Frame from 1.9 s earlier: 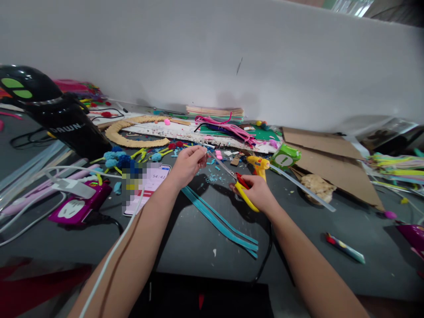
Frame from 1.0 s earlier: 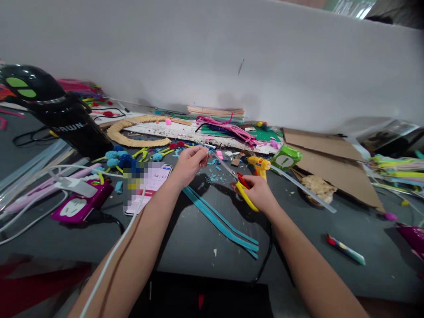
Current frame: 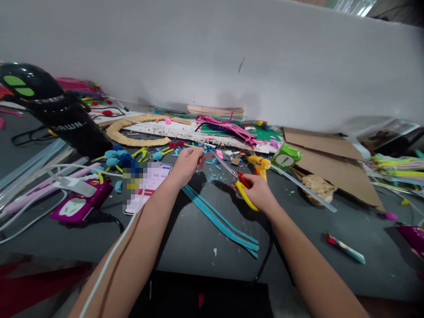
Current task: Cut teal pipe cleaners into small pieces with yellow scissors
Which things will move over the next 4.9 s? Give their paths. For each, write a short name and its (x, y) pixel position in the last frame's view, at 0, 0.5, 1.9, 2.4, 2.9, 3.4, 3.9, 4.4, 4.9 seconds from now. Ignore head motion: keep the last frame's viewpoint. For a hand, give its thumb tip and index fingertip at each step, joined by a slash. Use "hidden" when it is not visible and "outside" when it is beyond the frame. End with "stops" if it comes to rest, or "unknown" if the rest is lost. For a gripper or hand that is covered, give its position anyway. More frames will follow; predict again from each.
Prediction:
small teal pipe cleaner piece: (206, 150) (207, 152) (207, 153) (193, 168) (184, 164) (184, 164) hidden hidden hidden
left hand: (208, 152)/(199, 160) (208, 152)/(199, 161) (209, 153)/(201, 161) (191, 161)/(187, 167) (214, 165)/(217, 162) (217, 167)/(218, 166) (207, 156)/(207, 159) (208, 156)/(208, 156) (206, 152)/(205, 157)

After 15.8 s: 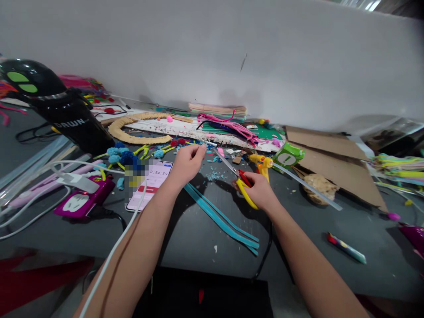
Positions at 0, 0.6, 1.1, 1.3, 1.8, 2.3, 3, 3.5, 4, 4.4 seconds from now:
left hand: (207, 146)/(198, 161) (207, 146)/(198, 162) (208, 146)/(198, 162) (207, 146)/(198, 161) (208, 146)/(198, 161) (208, 147)/(199, 162) (209, 151)/(202, 161) (213, 150)/(205, 153) (213, 151)/(208, 149) (213, 145)/(209, 146)

